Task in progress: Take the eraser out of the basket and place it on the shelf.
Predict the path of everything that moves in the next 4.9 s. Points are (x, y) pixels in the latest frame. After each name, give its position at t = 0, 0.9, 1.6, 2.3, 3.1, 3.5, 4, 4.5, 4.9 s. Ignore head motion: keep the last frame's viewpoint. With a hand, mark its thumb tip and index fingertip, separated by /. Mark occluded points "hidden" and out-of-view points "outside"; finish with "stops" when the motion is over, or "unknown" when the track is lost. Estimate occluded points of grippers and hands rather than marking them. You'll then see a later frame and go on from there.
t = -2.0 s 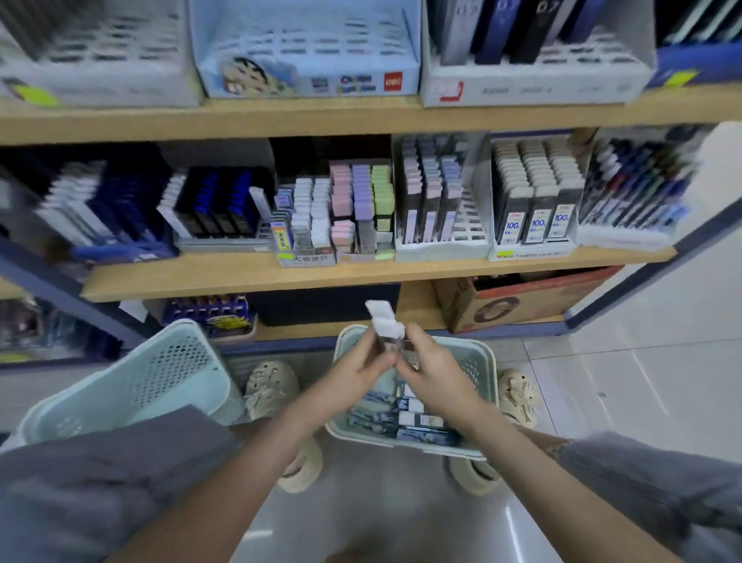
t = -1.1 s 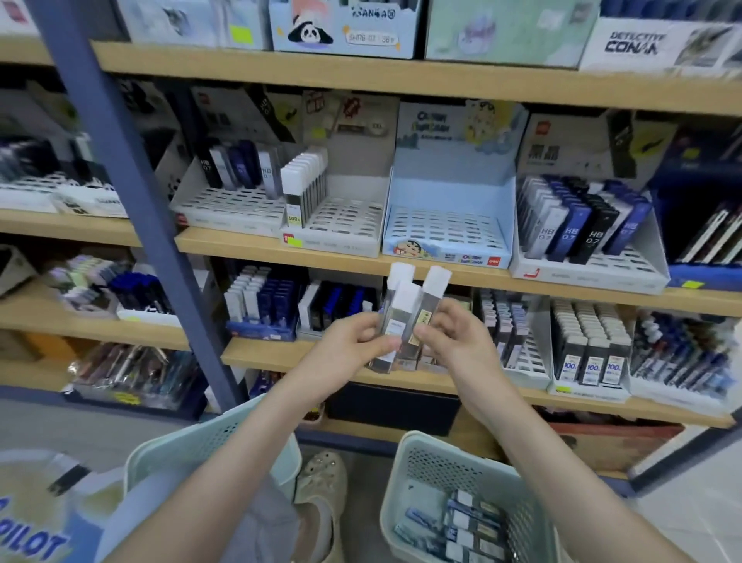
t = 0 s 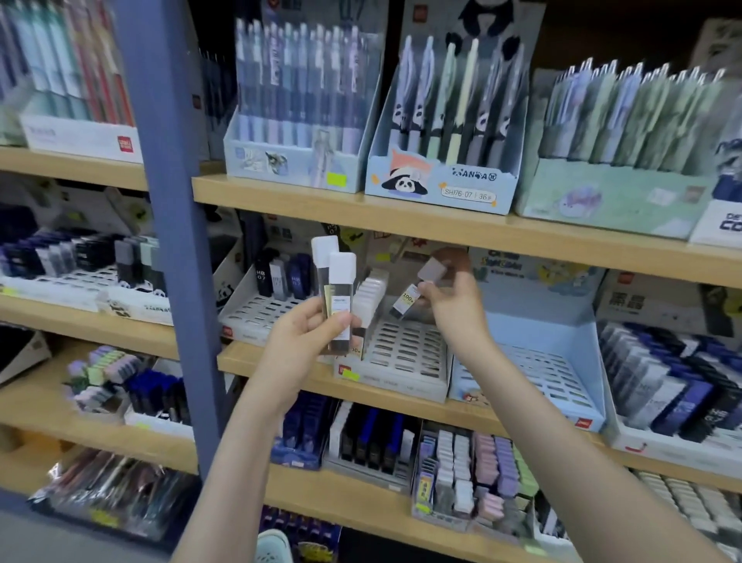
white-capped refill case: (417, 288) (399, 293) (395, 295) hidden hidden hidden hidden hidden hidden
white-capped refill case: (341, 301) (334, 302) (336, 301) (400, 295) (400, 293) (401, 295) (406, 296) (403, 295) (400, 290)
white-capped refill case: (325, 276) (319, 279) (320, 279) (349, 295) (323, 297) (325, 301) stops
left hand: (347, 313)/(356, 301) (343, 316)/(351, 299) (343, 315)/(350, 300) (360, 320)/(370, 310) (334, 319)/(343, 310) (335, 324)/(344, 315) stops
right hand: (422, 279)/(431, 271) (432, 288)/(400, 258) (390, 291)/(395, 273) (407, 280)/(408, 278) (404, 288)/(406, 263) (401, 287)/(413, 262) (408, 284)/(413, 271) (405, 285)/(410, 275) (410, 281)/(406, 256)

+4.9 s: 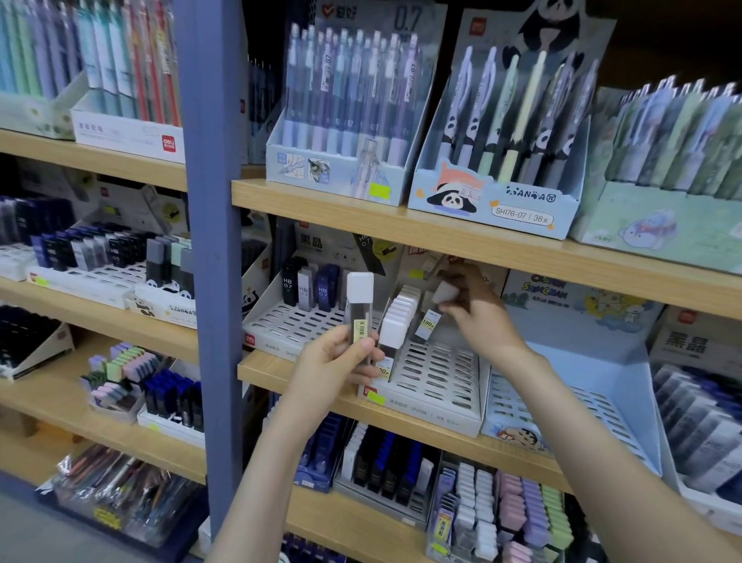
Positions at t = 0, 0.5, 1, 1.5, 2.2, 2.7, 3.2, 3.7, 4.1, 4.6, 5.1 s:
white-capped refill case: (359, 317) (360, 317) (362, 315) (361, 314) (379, 320) (435, 316) (447, 310) (426, 323) stops
left hand: (367, 341)/(378, 335) (367, 341)/(377, 336) (370, 338)/(380, 332) (370, 338)/(380, 333) (384, 344)/(392, 338) (406, 350)/(385, 314) (399, 371)/(398, 313) (407, 373)/(397, 311) (407, 373)/(397, 312) (412, 378)/(409, 329) outside
right hand: (443, 302)/(441, 275) (444, 302)/(438, 280) (437, 304)/(435, 282) (434, 308)/(427, 285) (424, 299)/(428, 294) (433, 299)/(441, 300) (447, 296)/(459, 274) (427, 310)/(427, 292) (425, 314)/(430, 302) (456, 348)/(453, 301) outside

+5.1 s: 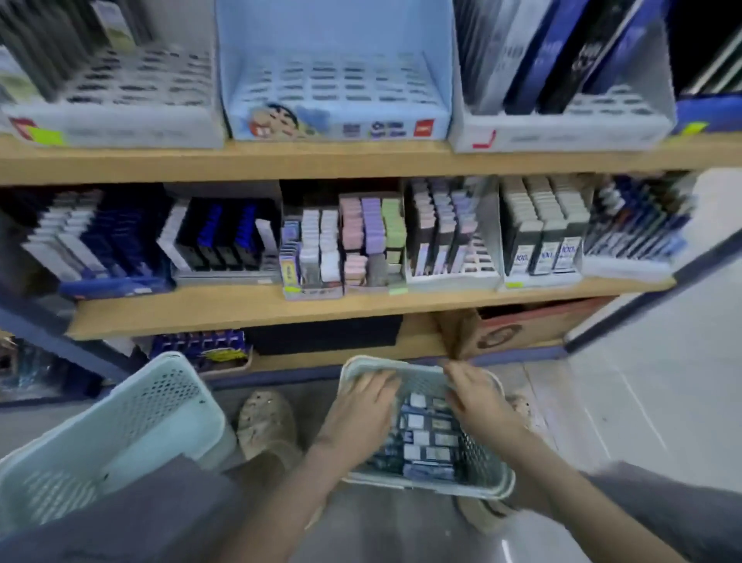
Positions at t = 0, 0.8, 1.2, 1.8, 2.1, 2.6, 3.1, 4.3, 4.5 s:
white-capped refill case: hidden hidden (413, 407) (365, 380) (267, 341) hidden outside hidden hidden
white-capped refill case: hidden hidden hidden (349, 365) (280, 297) (118, 181) (35, 86) (94, 88) (108, 73)
left hand: (391, 424)/(398, 389) (359, 433)/(366, 414) (386, 405)/(379, 384) (366, 391)/(368, 402) (286, 328)/(297, 331) (39, 178)/(75, 189) outside outside/(11, 65) (6, 40)/(28, 63)
right hand: (443, 385)/(439, 356) (434, 441)/(420, 421) (420, 417)/(415, 406) (354, 354)/(365, 324) (311, 278)/(299, 244) (38, 45)/outside outside outside outside

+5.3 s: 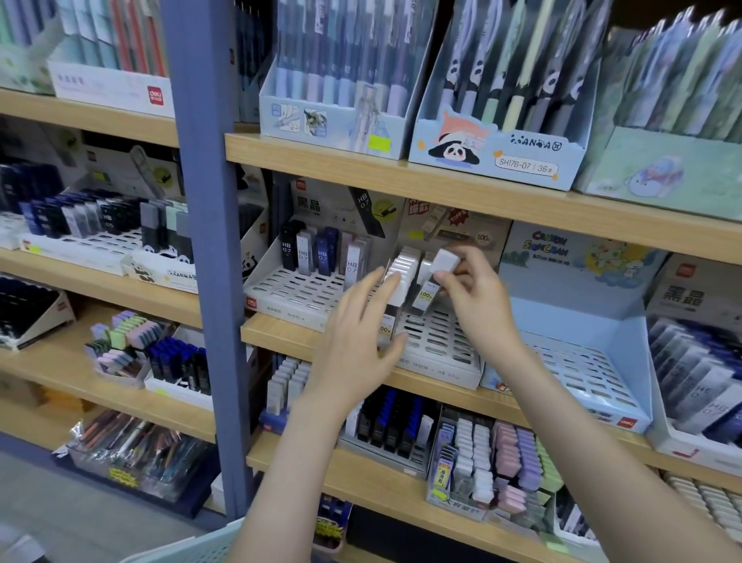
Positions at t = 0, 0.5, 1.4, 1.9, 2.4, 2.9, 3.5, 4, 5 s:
white-capped refill case: (432, 282) (421, 293) (409, 282) (409, 282) (409, 282) (409, 282) (409, 282) (409, 282) hidden
white-capped refill case: hidden hidden hidden hidden hidden hidden outside outside (435, 292)
white-capped refill case: hidden hidden hidden hidden hidden hidden outside outside (368, 312)
left hand: (405, 329)/(394, 270) (414, 339)/(396, 268) outside outside outside outside outside outside (382, 336)/(388, 340)
right hand: (437, 267)/(437, 252) (423, 281)/(415, 256) outside outside outside outside outside outside/(516, 562) (436, 287)/(437, 249)

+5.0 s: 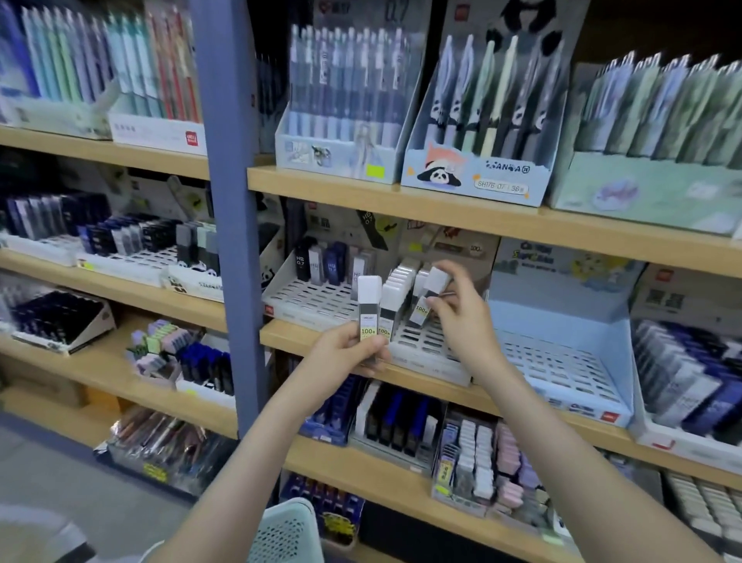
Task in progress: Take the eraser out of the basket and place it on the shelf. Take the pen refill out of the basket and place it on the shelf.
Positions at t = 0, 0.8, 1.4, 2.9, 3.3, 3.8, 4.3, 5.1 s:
white-capped refill case: (369, 316) (402, 327) (441, 299) hidden hidden hidden hidden (416, 305)
left hand: (381, 337)/(387, 341) (410, 355)/(416, 359) (408, 341)/(397, 290) outside outside outside outside outside
right hand: (430, 293)/(430, 260) (409, 305)/(412, 270) (440, 288)/(445, 260) outside outside outside outside outside

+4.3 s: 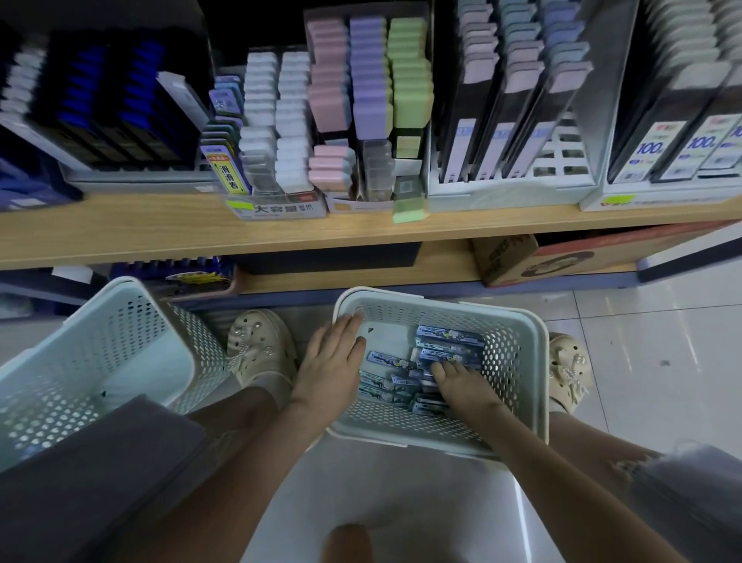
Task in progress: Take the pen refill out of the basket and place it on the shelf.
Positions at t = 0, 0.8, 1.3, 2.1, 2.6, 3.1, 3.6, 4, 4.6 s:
white-capped refill case: hidden (324, 371) (106, 307) hidden hidden hidden hidden hidden hidden
blue cartoon refill case: hidden (343, 321) outside hidden hidden hidden hidden hidden hidden
blue cartoon refill case: hidden (326, 352) outside hidden hidden hidden hidden hidden hidden
left hand: (349, 371)/(354, 342) (342, 433)/(342, 457) outside/(62, 372) unknown
right hand: (454, 394)/(435, 362) (301, 389)/(309, 364) outside unknown

